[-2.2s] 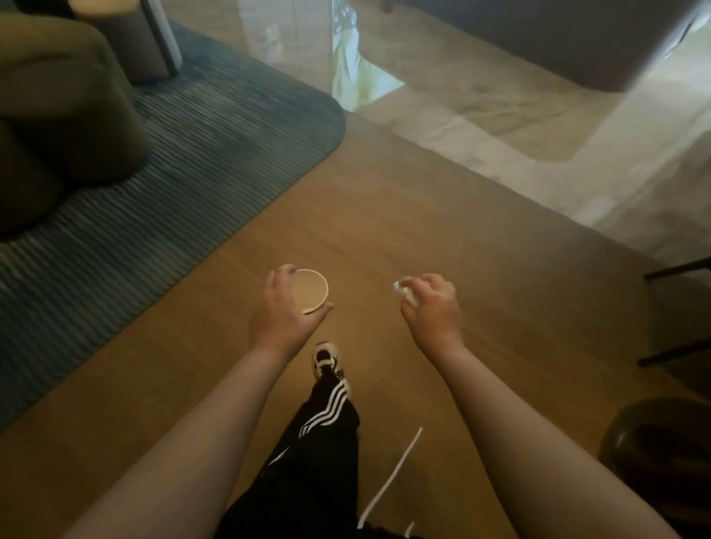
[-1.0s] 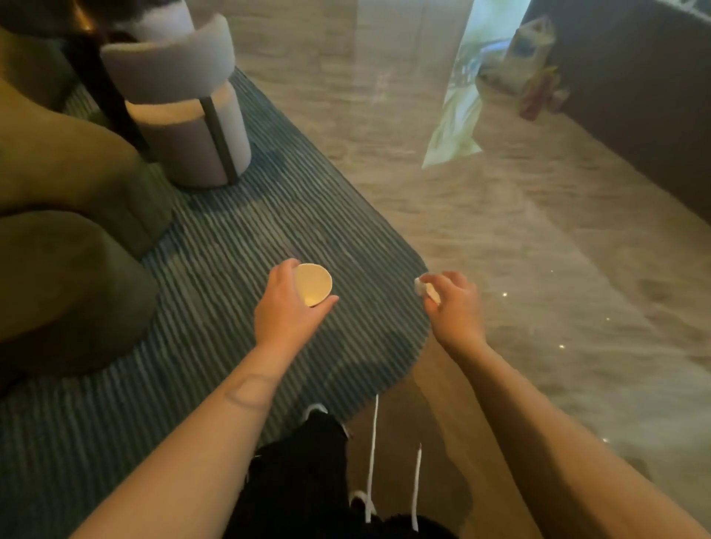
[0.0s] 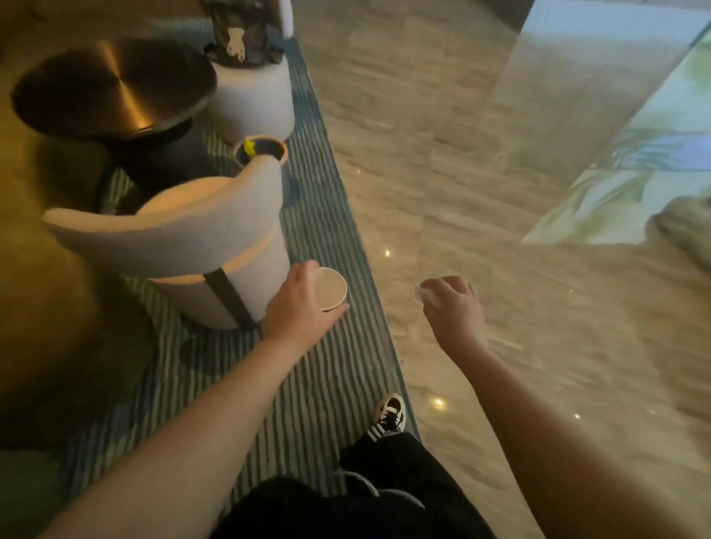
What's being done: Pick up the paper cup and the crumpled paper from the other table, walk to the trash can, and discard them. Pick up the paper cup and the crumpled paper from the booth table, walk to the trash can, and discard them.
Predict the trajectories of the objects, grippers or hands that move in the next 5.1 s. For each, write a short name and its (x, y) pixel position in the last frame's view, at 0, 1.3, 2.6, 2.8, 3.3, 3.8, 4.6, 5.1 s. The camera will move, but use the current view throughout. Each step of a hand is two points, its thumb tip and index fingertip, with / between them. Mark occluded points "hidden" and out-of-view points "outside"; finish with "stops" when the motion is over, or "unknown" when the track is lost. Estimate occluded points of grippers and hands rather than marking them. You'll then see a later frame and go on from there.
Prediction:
red paper cup: (327, 289) (240, 67) hidden hidden hidden hidden hidden hidden
crumpled white paper: (427, 296) (279, 58) hidden hidden hidden hidden hidden hidden
left hand: (349, 307)/(319, 268) (253, 67)/(226, 63) (254, 74)/(242, 88) (262, 60)/(258, 78) (302, 94)/(314, 116) (300, 244)/(319, 290) unknown
right hand: (425, 301)/(421, 285) (277, 60)/(272, 60) (250, 68)/(236, 69) (254, 59)/(235, 60) (268, 90)/(248, 97) (242, 226)/(215, 245) outside unknown

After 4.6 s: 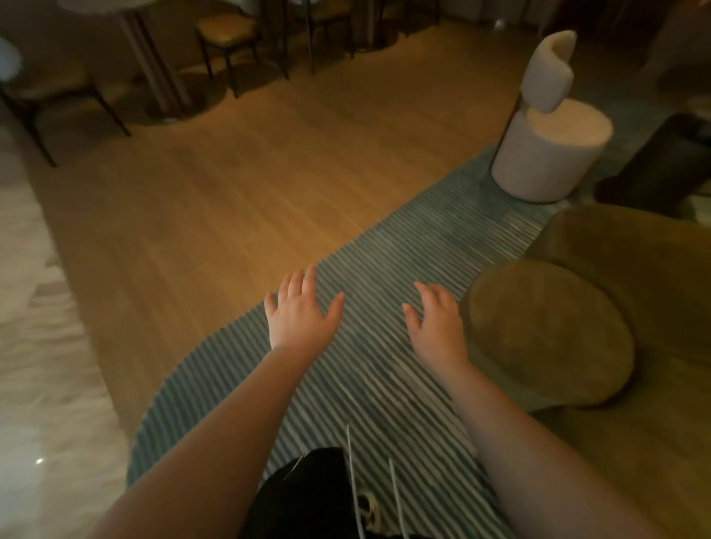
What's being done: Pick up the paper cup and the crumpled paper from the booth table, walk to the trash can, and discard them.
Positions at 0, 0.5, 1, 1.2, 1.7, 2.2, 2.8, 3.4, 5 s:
left hand: (340, 291)/(309, 264) (375, 123)/(358, 117) (413, 48)/(400, 44) (431, 25)/(420, 20) outside outside outside outside outside
right hand: (407, 302)/(417, 283) (420, 127)/(428, 125) (447, 60)/(452, 61) (461, 36)/(465, 39) outside outside outside outside outside

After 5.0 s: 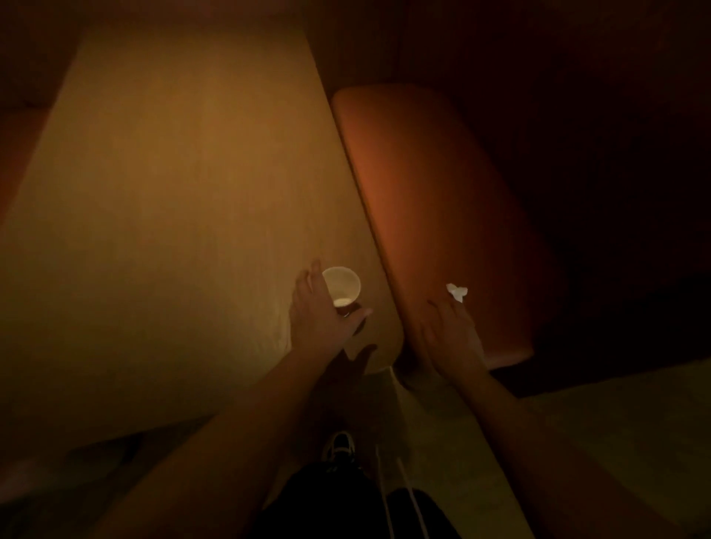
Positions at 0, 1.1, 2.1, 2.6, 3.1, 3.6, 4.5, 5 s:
red paper cup: (341, 289) (428, 254) (483, 295) outside hidden hidden hidden hidden
crumpled white paper: (457, 292) (453, 289) (544, 353) outside hidden hidden hidden hidden
left hand: (371, 306)/(314, 258) (445, 258)/(426, 234) (497, 314)/(491, 273) outside unknown
right hand: (425, 316)/(428, 299) (451, 294)/(447, 278) (541, 344)/(541, 342) outside unknown

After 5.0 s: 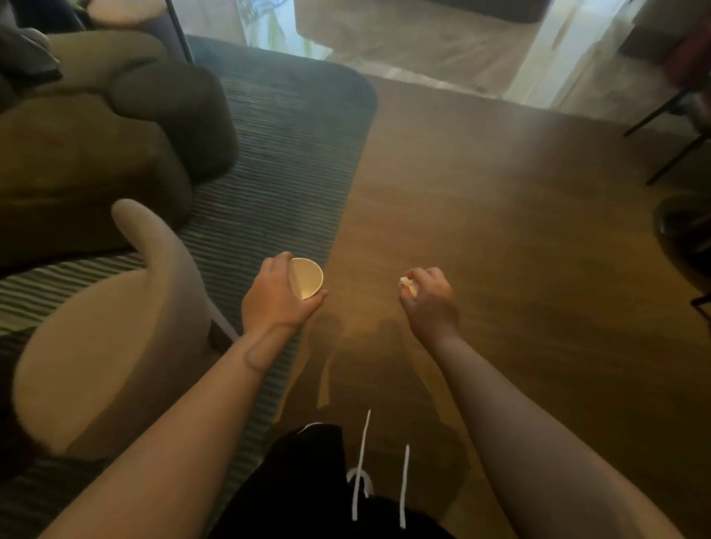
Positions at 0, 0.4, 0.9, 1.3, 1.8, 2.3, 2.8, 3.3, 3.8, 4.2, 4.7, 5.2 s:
red paper cup: (306, 278) (318, 127) (330, 37) outside outside outside outside outside outside outside outside outside
crumpled white paper: (408, 284) (387, 125) (374, 28) outside outside outside outside outside outside outside outside outside
left hand: (326, 290)/(291, 255) (332, 125)/(308, 105) (341, 31)/(323, 17) outside outside outside outside outside outside outside outside outside
right hand: (404, 286)/(403, 282) (384, 124)/(385, 125) (371, 25)/(370, 27) outside outside outside outside outside outside outside outside outside

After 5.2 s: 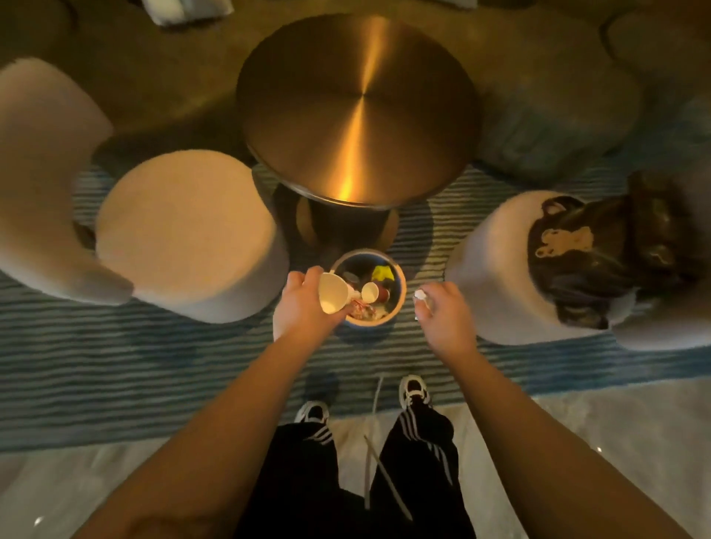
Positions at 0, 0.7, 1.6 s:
red paper cup: (333, 292) (361, 280) (354, 284)
crumpled white paper: (421, 298) (410, 273) hidden
left hand: (349, 308)/(320, 270) (374, 285)/(345, 267) (331, 276)/(298, 270)
right hand: (417, 300)/(417, 290) (407, 271)/(403, 272) (370, 270)/(369, 250)

